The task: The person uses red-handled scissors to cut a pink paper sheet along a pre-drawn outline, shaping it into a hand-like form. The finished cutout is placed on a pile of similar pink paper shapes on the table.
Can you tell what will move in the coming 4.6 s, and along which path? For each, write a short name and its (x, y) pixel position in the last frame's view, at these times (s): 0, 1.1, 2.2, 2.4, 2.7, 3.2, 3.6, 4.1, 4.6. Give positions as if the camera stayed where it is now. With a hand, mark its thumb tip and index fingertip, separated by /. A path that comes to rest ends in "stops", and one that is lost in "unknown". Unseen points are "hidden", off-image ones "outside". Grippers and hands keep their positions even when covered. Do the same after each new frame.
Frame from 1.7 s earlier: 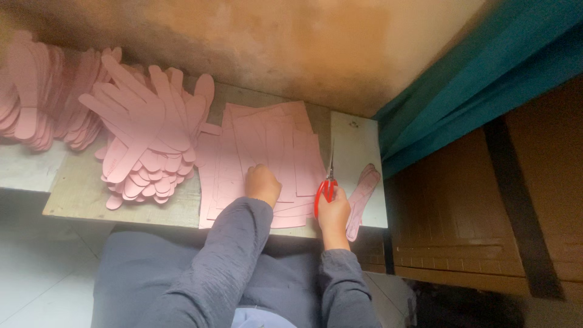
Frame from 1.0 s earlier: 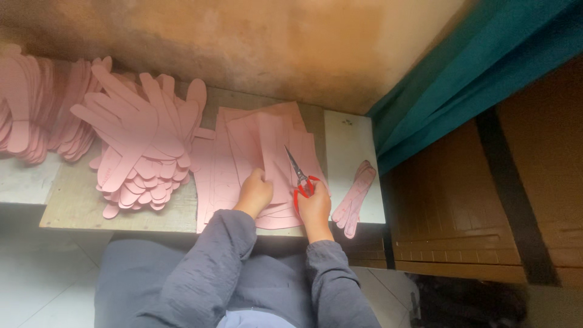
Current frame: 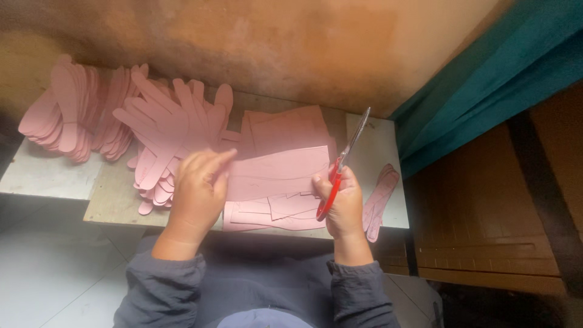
red-handled scissors: (339, 167) (310, 206) (352, 178) (354, 179) (326, 193) (304, 217) stops
pink paper sheet with drawn outline: (277, 173) (202, 144) (247, 177) (269, 191) (256, 226) (259, 230) (267, 238) stops
left hand: (226, 174)/(231, 150) (271, 163)/(274, 162) (304, 209)/(306, 191) (291, 213)/(268, 172) (267, 201)/(273, 196) (265, 196)/(275, 193) (275, 198)/(284, 190) (275, 196)/(282, 187) (274, 199)/(279, 192)
right hand: (316, 177)/(327, 173) (299, 214)/(287, 201) (310, 174)/(324, 170) (313, 182)/(328, 175) (296, 206)/(305, 194) (295, 222)/(278, 213) (301, 211)/(280, 198) (297, 215)/(282, 213) (294, 218)/(286, 222)

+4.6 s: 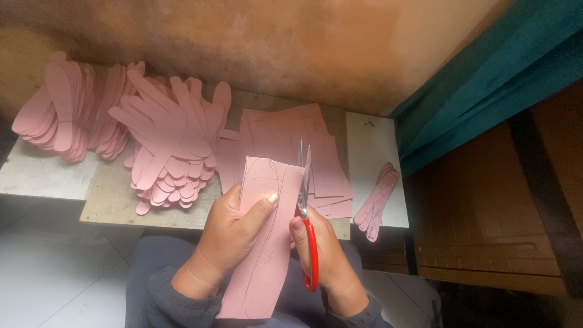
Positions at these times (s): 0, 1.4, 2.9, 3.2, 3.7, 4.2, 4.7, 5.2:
red-handled scissors: (304, 215) (309, 216) (310, 215) (294, 236) (297, 233) (300, 228) (301, 234) (300, 237)
pink paper sheet with drawn outline: (262, 239) (252, 240) (196, 101) (221, 111) (218, 115) (219, 119) (238, 115) (252, 119)
left hand: (273, 199)/(278, 191) (268, 202)/(275, 196) (249, 171)/(252, 170) (265, 185)/(269, 177) (270, 185)/(275, 179) (275, 184)/(273, 186) (272, 186)/(273, 184) (271, 190)/(275, 183)
right hand: (293, 218)/(285, 222) (301, 221)/(309, 236) (293, 220)/(288, 211) (281, 244)/(272, 228) (284, 243)/(276, 225) (290, 230)/(281, 232) (288, 234)/(290, 243) (287, 240)/(294, 251)

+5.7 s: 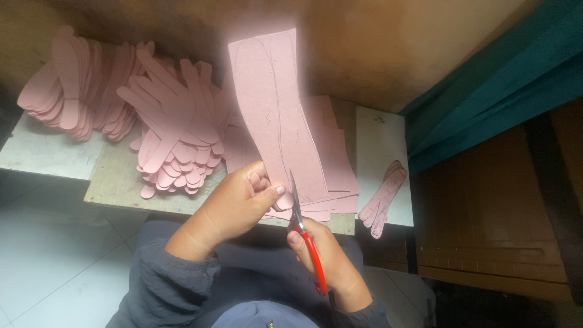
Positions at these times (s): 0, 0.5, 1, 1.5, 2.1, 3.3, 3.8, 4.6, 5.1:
pink paper sheet with drawn outline: (276, 120) (276, 128) (276, 127) (265, 124) (273, 136) (268, 136) (264, 135) (275, 157) (273, 155)
left hand: (281, 188)/(287, 182) (279, 190)/(283, 186) (280, 188)/(285, 184) (267, 171)/(269, 183) (271, 183)/(270, 196) (270, 182)/(273, 192) (261, 171)/(269, 177) (264, 176)/(275, 181) (264, 175)/(271, 183)
right hand: (291, 232)/(293, 242) (290, 227)/(296, 243) (287, 226)/(295, 244) (282, 241)/(288, 251) (288, 245)/(282, 258) (282, 234)/(288, 249) (282, 232)/(286, 244) (282, 248)/(281, 249) (286, 243)/(287, 246)

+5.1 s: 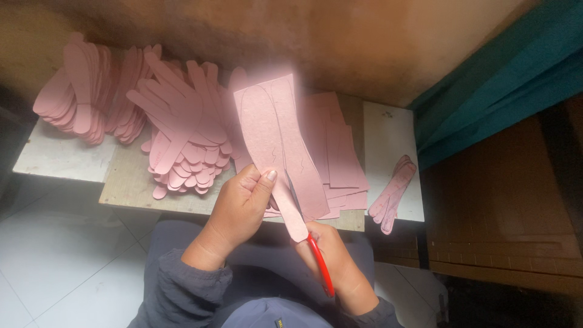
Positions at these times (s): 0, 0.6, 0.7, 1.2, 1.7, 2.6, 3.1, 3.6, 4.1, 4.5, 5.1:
red-handled scissors: (309, 235) (307, 235) (306, 236) (312, 240) (318, 240) (318, 243) (318, 242) (313, 239) (317, 240) (317, 238) (304, 244)
pink paper sheet with drawn outline: (281, 153) (279, 153) (280, 154) (278, 161) (286, 169) (283, 171) (281, 170) (284, 169) (283, 179) (282, 178) (267, 171)
left hand: (273, 174)/(280, 182) (272, 173)/(279, 181) (273, 173)/(281, 180) (264, 173)/(267, 174) (273, 185)/(281, 187) (276, 192)/(282, 194) (275, 191)/(278, 196) (276, 189)/(283, 190) (273, 183)/(284, 185) (272, 183)/(283, 183) (256, 179)/(259, 177)
right hand: (296, 241)/(297, 244) (295, 239)/(293, 243) (295, 239)/(293, 243) (297, 239)/(296, 245) (305, 246)/(297, 260) (298, 200)/(291, 208) (294, 184)/(288, 190) (291, 183)/(286, 187) (284, 190)/(281, 193) (289, 218)/(287, 220) (298, 263)/(297, 280)

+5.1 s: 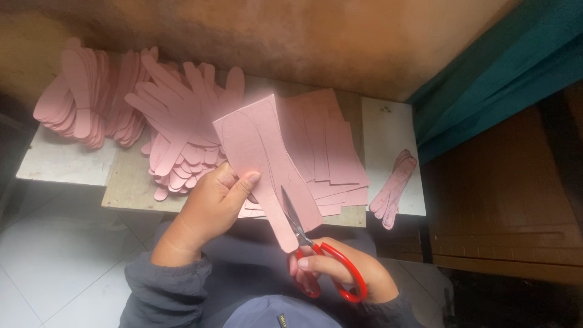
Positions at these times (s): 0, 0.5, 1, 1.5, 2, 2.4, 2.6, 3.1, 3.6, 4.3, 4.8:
red-handled scissors: (305, 241) (314, 240) (316, 248) (321, 244) (319, 242) (319, 238) (318, 237) (314, 233) (310, 230) (313, 238) (312, 231)
pink paper sheet with drawn outline: (266, 169) (286, 182) (301, 192) (297, 186) (294, 185) (292, 181) (292, 180) (290, 179) (284, 177) (292, 195) (292, 191)
left hand: (256, 178)/(258, 176) (272, 185)/(283, 180) (290, 195)/(292, 196) (289, 196)/(297, 200) (288, 193)/(292, 198) (286, 190)/(291, 192) (286, 188)/(292, 190) (282, 185)/(287, 189) (276, 179)/(284, 180) (281, 188)/(285, 195) (281, 186)/(288, 192)
right hand: (300, 260)/(299, 277) (316, 270)/(300, 278) (303, 271)/(296, 271) (296, 259)/(294, 257) (301, 253)/(295, 253) (300, 250)/(298, 250) (299, 256)/(301, 251) (297, 239)/(299, 252) (293, 234)/(296, 248) (292, 254)/(297, 257) (296, 242)/(300, 252)

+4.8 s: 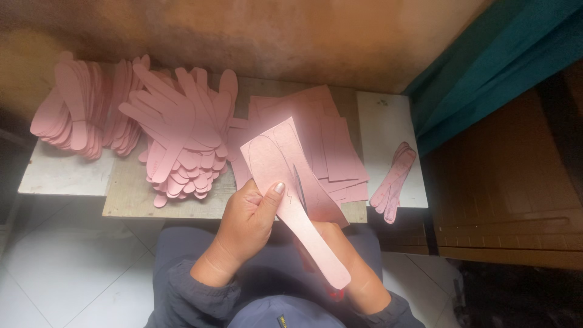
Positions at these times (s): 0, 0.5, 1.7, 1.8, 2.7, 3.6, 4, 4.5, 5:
red-handled scissors: (313, 230) (312, 227) (313, 226) (312, 222) (314, 203) (317, 204) (317, 206) (319, 200) (319, 201)
pink paper sheet with drawn outline: (290, 190) (288, 188) (294, 202) (294, 199) (299, 190) (302, 201) (298, 203) (299, 207) (298, 209)
left hand: (278, 186)/(286, 192) (278, 185)/(285, 189) (285, 196)/(293, 199) (285, 192)/(293, 194) (285, 163)/(289, 167) (290, 174)/(293, 183) (288, 176)/(296, 179) (291, 177)/(303, 177) (291, 179)/(299, 180)
right hand: (297, 241)/(302, 251) (298, 238)/(298, 245) (299, 235)/(297, 237) (297, 231)/(295, 234) (298, 212)/(298, 216) (303, 209)/(303, 212) (304, 209)/(301, 214) (309, 203)/(305, 203) (309, 206)/(304, 210)

